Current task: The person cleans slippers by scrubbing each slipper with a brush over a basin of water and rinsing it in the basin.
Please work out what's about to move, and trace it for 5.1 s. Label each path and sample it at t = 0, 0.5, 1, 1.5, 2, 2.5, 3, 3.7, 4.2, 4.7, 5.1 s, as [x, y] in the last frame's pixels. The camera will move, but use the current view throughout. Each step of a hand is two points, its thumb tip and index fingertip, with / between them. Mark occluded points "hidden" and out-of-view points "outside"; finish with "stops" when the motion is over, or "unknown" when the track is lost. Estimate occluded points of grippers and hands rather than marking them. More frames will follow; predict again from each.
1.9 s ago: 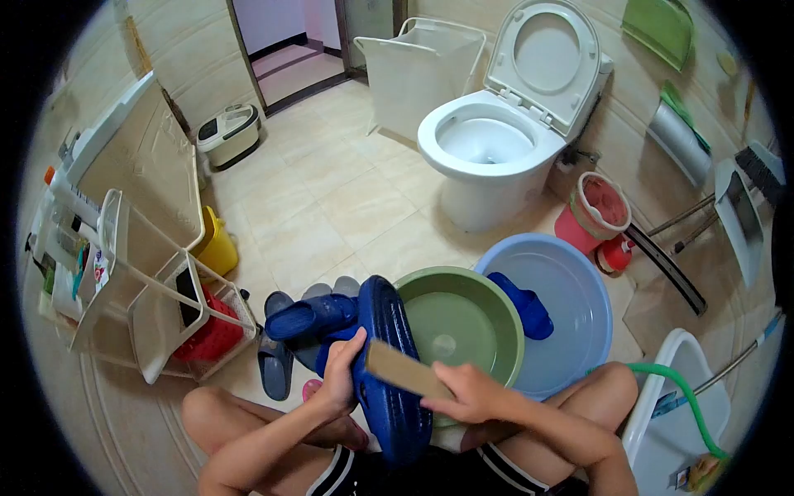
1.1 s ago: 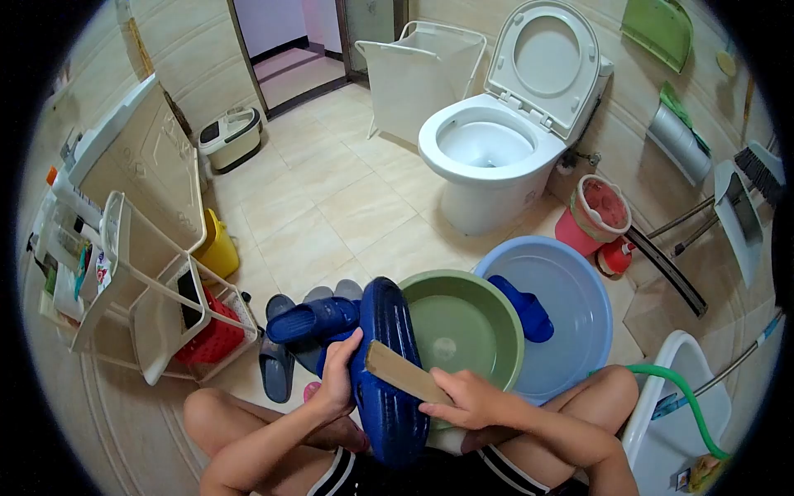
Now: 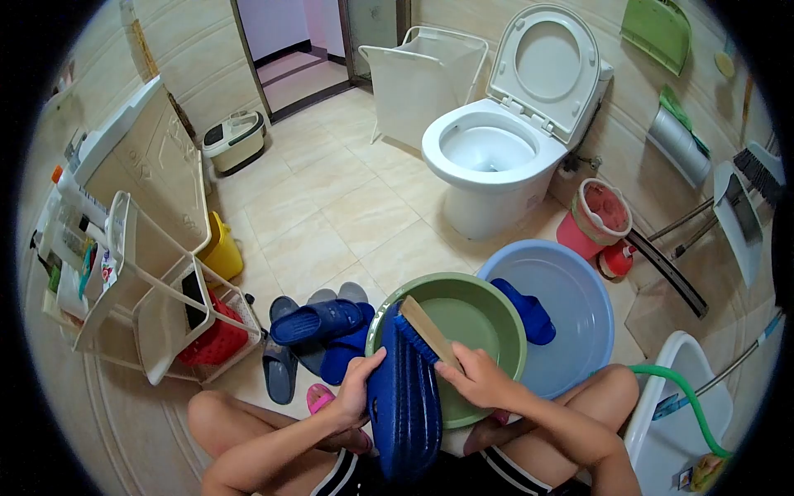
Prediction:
navy blue slipper: [404, 391] [397, 384] [395, 380] [394, 380] [393, 373] [388, 371] [385, 369] [398, 384] [401, 390] stops
wooden scrub brush with blue bristles: [428, 335] [427, 339] [422, 353] [427, 352] [414, 377] [410, 413] [412, 401] [430, 336] [433, 331] [426, 343] [434, 326]
left hand: [380, 348]/[402, 361] [370, 341]/[392, 352] [366, 335]/[390, 349] [363, 337]/[387, 354] [359, 331]/[385, 349] [350, 329]/[377, 347] [348, 325]/[376, 345] [369, 340]/[393, 360] [378, 345]/[401, 366] stops
right hand: [434, 373]/[451, 364] [437, 374]/[445, 365] [429, 389]/[443, 378] [433, 388]/[450, 373] [427, 408]/[439, 392] [428, 429]/[439, 403] [425, 427]/[440, 404] [435, 373]/[450, 364] [442, 365]/[458, 359] [436, 376]/[451, 369] [440, 365]/[452, 361]

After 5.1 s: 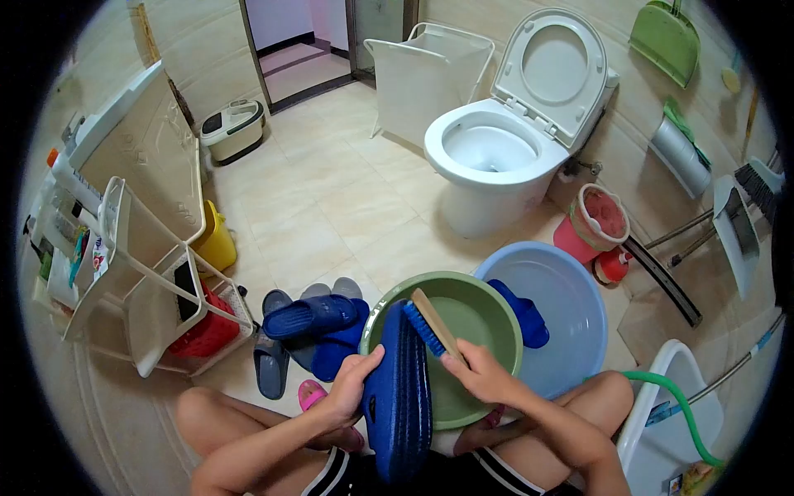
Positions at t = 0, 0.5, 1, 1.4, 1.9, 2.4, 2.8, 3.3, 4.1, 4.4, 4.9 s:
navy blue slipper: [398, 392] [393, 390] [396, 388] [392, 381] [387, 377] [377, 370] [385, 373] [384, 374] [383, 370] [394, 384] [385, 378]
wooden scrub brush with blue bristles: [433, 326] [426, 338] [419, 348] [418, 356] [414, 370] [407, 382] [405, 383] [408, 371] [404, 380] [424, 338] [406, 370]
left hand: [378, 345]/[397, 366] [370, 341]/[392, 362] [369, 341]/[392, 357] [362, 335]/[385, 347] [352, 329]/[377, 341] [343, 321]/[371, 333] [353, 329]/[377, 345] [353, 331]/[379, 346] [344, 325]/[368, 336] [358, 335]/[382, 346] [350, 332]/[375, 341]
right hand: [438, 366]/[450, 362] [435, 373]/[451, 367] [436, 380]/[451, 370] [434, 389]/[451, 376] [430, 400]/[446, 386] [422, 412]/[435, 394] [419, 419]/[432, 399] [418, 407]/[433, 393] [419, 409]/[430, 396] [429, 382]/[439, 375] [419, 404]/[434, 393]

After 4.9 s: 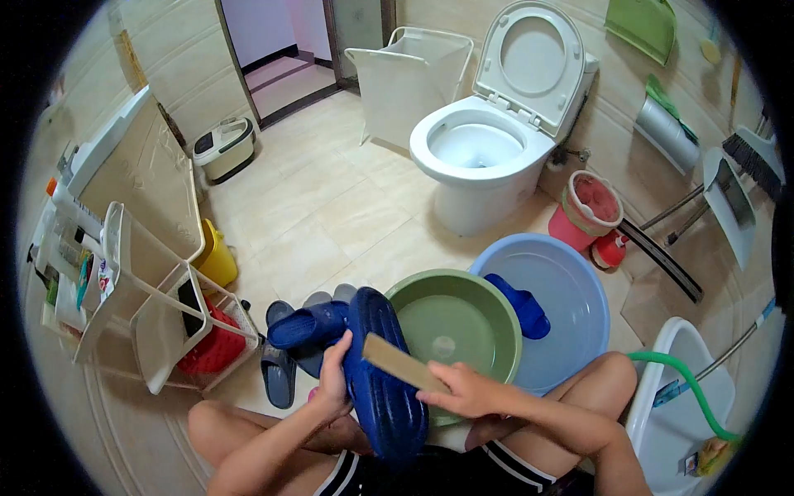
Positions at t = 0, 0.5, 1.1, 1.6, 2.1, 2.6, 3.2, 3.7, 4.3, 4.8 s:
navy blue slipper: [386, 376] [387, 380] [391, 390] [394, 387] [403, 376] [393, 358] [358, 338] [364, 341] [402, 365] [404, 365]
wooden scrub brush with blue bristles: [404, 366] [399, 376] [412, 350] [417, 334] [406, 337] [408, 342] [399, 343] [402, 347] [418, 341] [421, 337]
left hand: [348, 333]/[374, 340] [355, 339]/[378, 345] [363, 347]/[387, 350] [365, 341]/[390, 356] [386, 343]/[396, 369] [378, 331]/[388, 356] [337, 305]/[355, 331] [350, 313]/[363, 343] [404, 356]/[399, 381] [401, 349]/[395, 377]
right hand: [418, 398]/[434, 386] [418, 405]/[430, 389] [425, 384]/[436, 373] [423, 371]/[435, 363] [421, 363]/[426, 373] [426, 368]/[428, 380] [422, 368]/[426, 383] [424, 371]/[426, 385] [430, 367]/[437, 386] [434, 363]/[434, 379]

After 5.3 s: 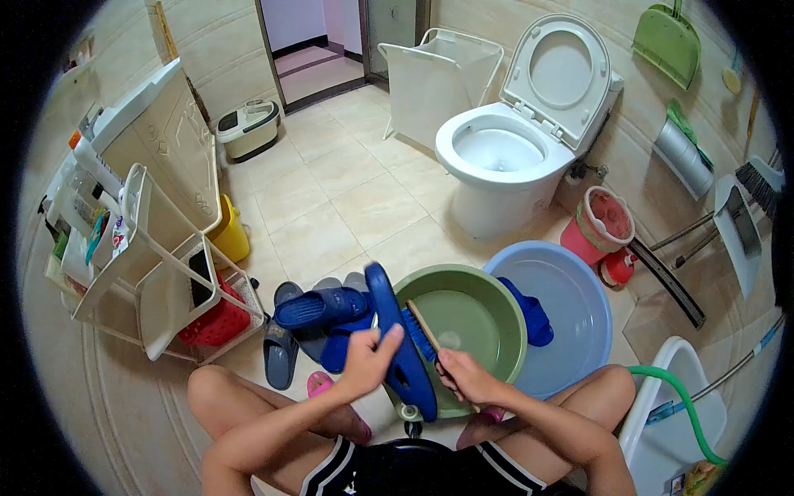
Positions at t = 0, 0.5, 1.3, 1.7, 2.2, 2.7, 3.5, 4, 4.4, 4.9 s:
navy blue slipper: [401, 345] [396, 337] [413, 357] [417, 359] [416, 357] [408, 345] [404, 358] [395, 360] [392, 359] [387, 323]
wooden scrub brush with blue bristles: [423, 335] [424, 330] [431, 332] [430, 332] [430, 332] [428, 318] [422, 329] [409, 350] [412, 353] [442, 308]
left hand: [396, 329]/[396, 355] [387, 317]/[388, 344] [418, 352]/[408, 373] [424, 353]/[416, 377] [414, 342]/[412, 371] [399, 324]/[391, 355] [380, 318]/[398, 341] [367, 312]/[388, 329] [368, 308]/[388, 324] [363, 294]/[379, 315]

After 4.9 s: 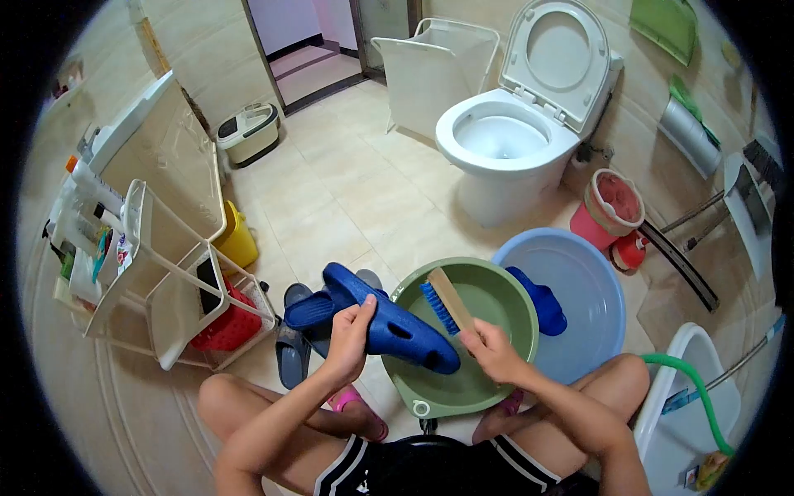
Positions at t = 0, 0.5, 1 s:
navy blue slipper: [392, 322] [366, 315] [379, 323]
wooden scrub brush with blue bristles: [448, 304] [436, 324] [436, 320]
left hand: [367, 294]/[384, 314] [415, 354]/[412, 328] [420, 360]/[416, 330]
right hand: [458, 335]/[459, 336] [446, 352]/[460, 351] [448, 351]/[456, 349]

